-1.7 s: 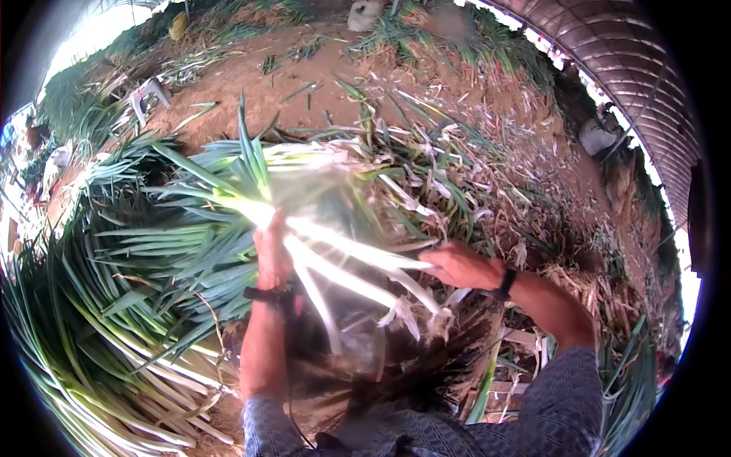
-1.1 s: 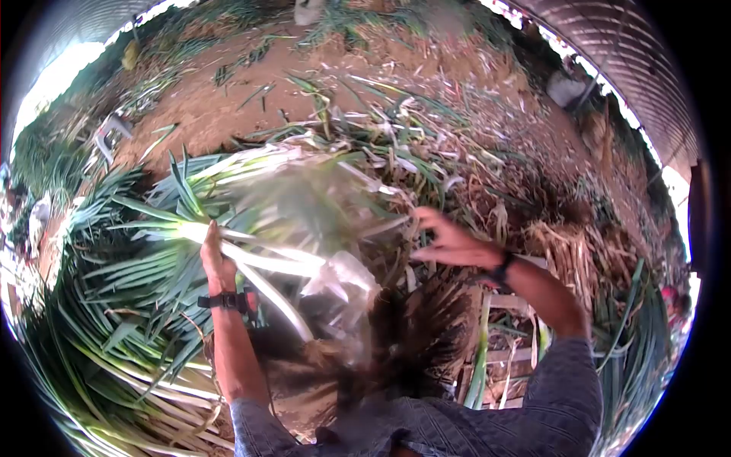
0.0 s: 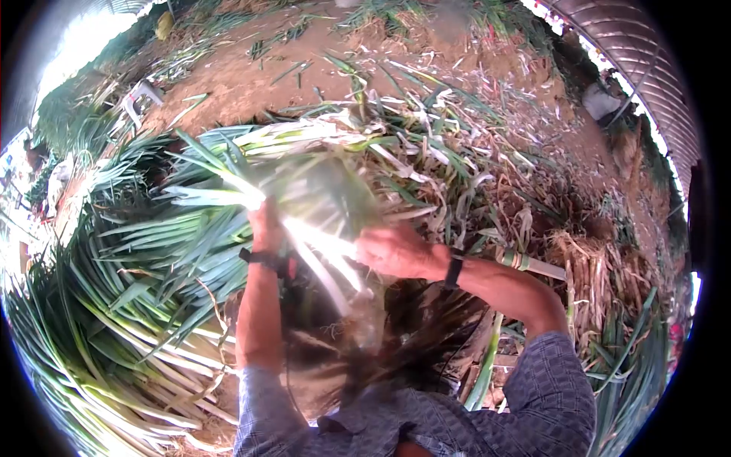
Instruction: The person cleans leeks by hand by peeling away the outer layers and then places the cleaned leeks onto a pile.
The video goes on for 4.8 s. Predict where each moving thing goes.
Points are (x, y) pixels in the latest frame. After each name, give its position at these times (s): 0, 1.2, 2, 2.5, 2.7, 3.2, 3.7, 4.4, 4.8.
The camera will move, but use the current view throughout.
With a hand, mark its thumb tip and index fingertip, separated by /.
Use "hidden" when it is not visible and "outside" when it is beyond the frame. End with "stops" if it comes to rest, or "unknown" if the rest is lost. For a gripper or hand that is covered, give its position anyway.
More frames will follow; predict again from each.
bunch of three long white leeks: (274, 215) (301, 217) hidden (106, 440) (107, 436) (98, 435) hidden hidden hidden
slender leek with green leaves: hidden hidden hidden (329, 192) (329, 192) (329, 192) (329, 192) (333, 163) (349, 150)
left hand: (275, 200)/(268, 200) (312, 234)/(323, 224) unknown
right hand: (360, 255)/(358, 250) (372, 238)/(376, 212) (215, 338)/(191, 292) (328, 243)/(325, 235) (352, 220)/(354, 214) (366, 236)/(367, 232) (370, 215)/(369, 206) (344, 179)/(349, 173) (391, 155)/(393, 155)

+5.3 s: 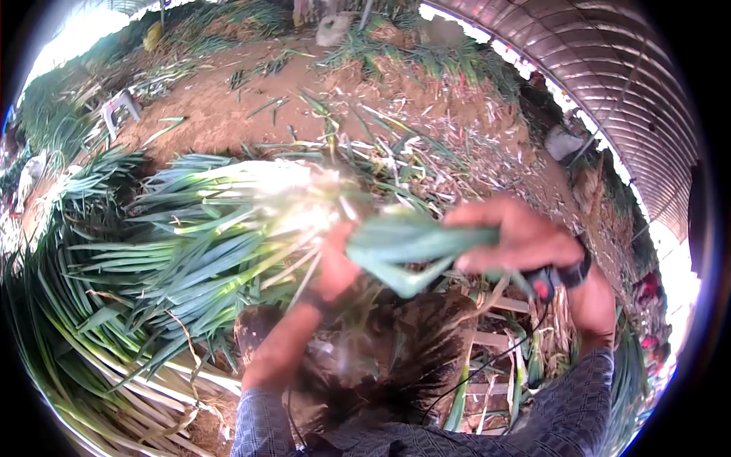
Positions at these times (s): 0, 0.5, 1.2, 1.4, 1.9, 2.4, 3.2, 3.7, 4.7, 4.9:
slender leek with green leaves: (400, 240) (294, 222) (253, 249) (237, 241) (278, 235) (337, 275) (320, 266) (154, 257) hidden hidden
white-stemmed leek: hidden (361, 209) (361, 209) (361, 209) (346, 210) (356, 271) (332, 262) (171, 234) hidden hidden
left hand: (376, 247)/(369, 222) (278, 163)/(278, 158) (261, 236)/(262, 244) (230, 220)/(235, 231) (285, 229)/(291, 237) (351, 284)/(350, 288) (331, 269)/(342, 268) (172, 225)/(186, 233) unknown
right hand: (466, 260)/(453, 245) (476, 222)/(493, 188) (323, 314)/(336, 330) (372, 338)/(379, 339) (352, 234)/(361, 223) (397, 352)/(402, 345) (369, 356)/(360, 340) (379, 405)/(372, 400) (371, 313)/(369, 305) (372, 271)/(369, 263)

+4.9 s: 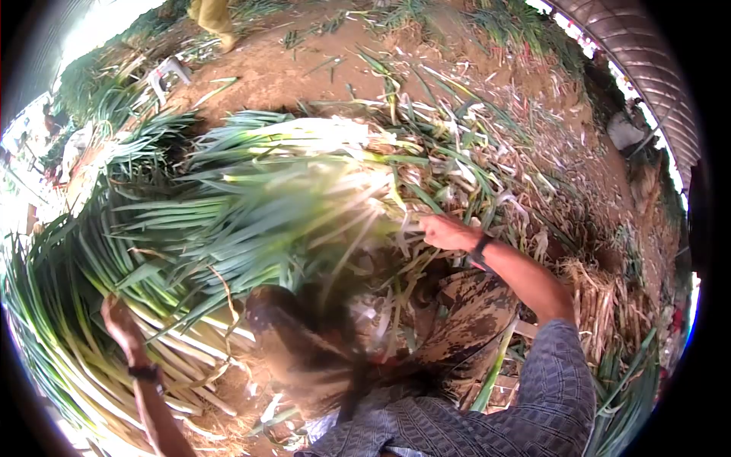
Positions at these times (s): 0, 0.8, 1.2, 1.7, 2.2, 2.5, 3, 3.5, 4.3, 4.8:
bunch of thick leeks: hidden (332, 281) (336, 245) (318, 251) (359, 263) (401, 239) (449, 143) (295, 207) (274, 212) (284, 225)
left hand: (112, 306)/(108, 296) (287, 189)/(295, 190) (301, 195)/(310, 200) (317, 194)/(327, 201) (377, 264)/(391, 262) (394, 222)/(414, 217) (528, 153)/(519, 162) (302, 198)/(308, 199) (273, 194)/(274, 198) (286, 208)/(287, 213)
right hand: (424, 241)/(422, 232) (377, 266)/(373, 264) (365, 226)/(356, 224) (361, 231)/(356, 228) (401, 246)/(402, 249) (453, 235)/(444, 225) (533, 215)/(535, 188) (345, 258)/(346, 245) (547, 234)/(545, 231) (342, 306)/(343, 285)

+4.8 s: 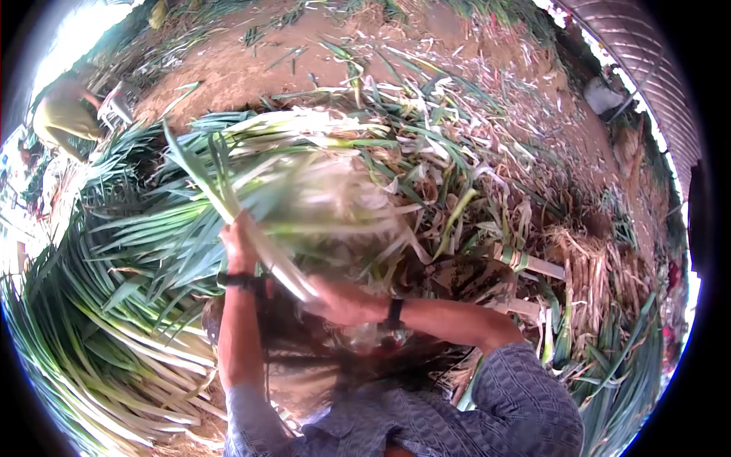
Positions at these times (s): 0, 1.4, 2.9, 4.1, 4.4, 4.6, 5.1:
bunch of thick leeks: (243, 226) (265, 246) (276, 267) (354, 259) (350, 261) (352, 258) (357, 270)
left hand: (245, 209)/(248, 213) (276, 240)/(286, 244) (303, 272)/(301, 265) (341, 280)/(367, 285) (343, 280)/(368, 286) (350, 285)/(366, 289) (341, 284)/(368, 285)
right hand: (311, 302)/(311, 280) (354, 291)/(362, 301) (385, 278)/(379, 256) (352, 238)/(359, 240) (357, 233)/(363, 242) (360, 232)/(364, 234) (381, 259)/(379, 259)

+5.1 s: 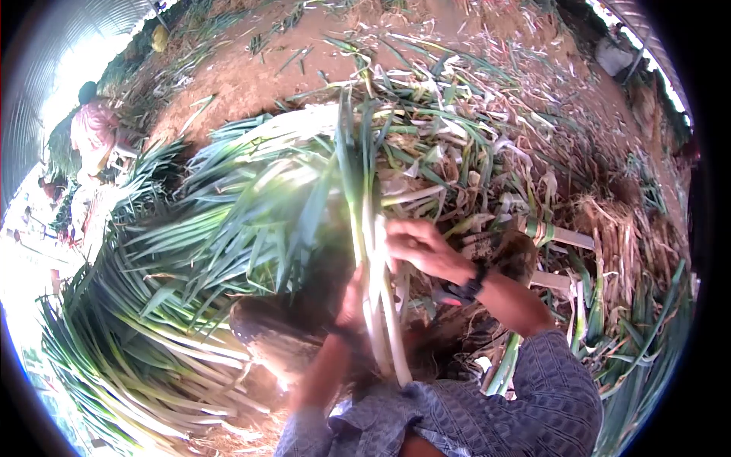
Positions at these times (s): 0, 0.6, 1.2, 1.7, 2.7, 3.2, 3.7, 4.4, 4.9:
bunch of thick leeks: (371, 251) (354, 238) (382, 301) (117, 407) (130, 434) hidden hidden hidden hidden
left hand: (359, 267)/(387, 267) (364, 259)/(360, 238) (371, 408)/(366, 369) (235, 412)/(198, 384) (150, 437)/(139, 448) (202, 366)/(244, 358) (457, 207)/(462, 232) (484, 234)/(506, 235) (339, 166)/(347, 167)
right hand: (390, 238)/(389, 237) (378, 215)/(362, 215) (370, 312)/(358, 310) outside/(101, 357) (344, 265)/(339, 246) (426, 191)/(422, 178) (504, 244)/(509, 232) (498, 245)/(500, 234) (420, 319)/(420, 319)

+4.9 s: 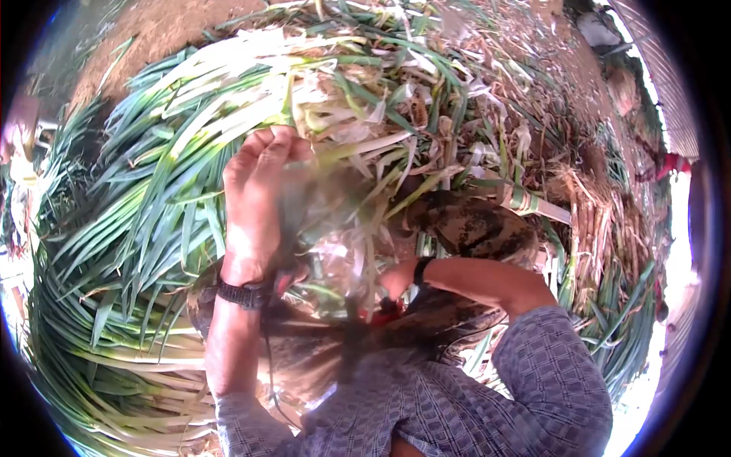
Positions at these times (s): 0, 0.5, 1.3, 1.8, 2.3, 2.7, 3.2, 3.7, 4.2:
thin yellow-green leek stalk: hidden hidden (406, 206) (322, 156) (163, 147) (210, 113) (265, 94) (298, 97) (287, 94)
leek with broad blue-green leaves: (287, 133) (287, 133) (287, 133) (289, 122) (291, 110) outside (240, 134) (236, 130) (220, 137)
bunch of unpeeled leafy leeks: hidden (208, 146) (208, 146) (208, 146) (208, 146) (208, 146) (208, 146) (222, 152) (221, 170)
left hand: (290, 141)/(304, 138) (202, 133)/(215, 130) (277, 164)/(283, 163) (299, 129)/(332, 134) (178, 120)/(205, 136) (228, 97)/(251, 111) (277, 96)/(292, 111) (302, 119)/(305, 109) (290, 128)/(292, 103)
right hand: (392, 300)/(391, 298) (382, 309)/(389, 308) (382, 171)/(382, 178) (346, 194)/(324, 171) (298, 100)/(282, 95) outside (262, 109)/(249, 91) (255, 122)/(242, 102) (266, 130)/(268, 116)

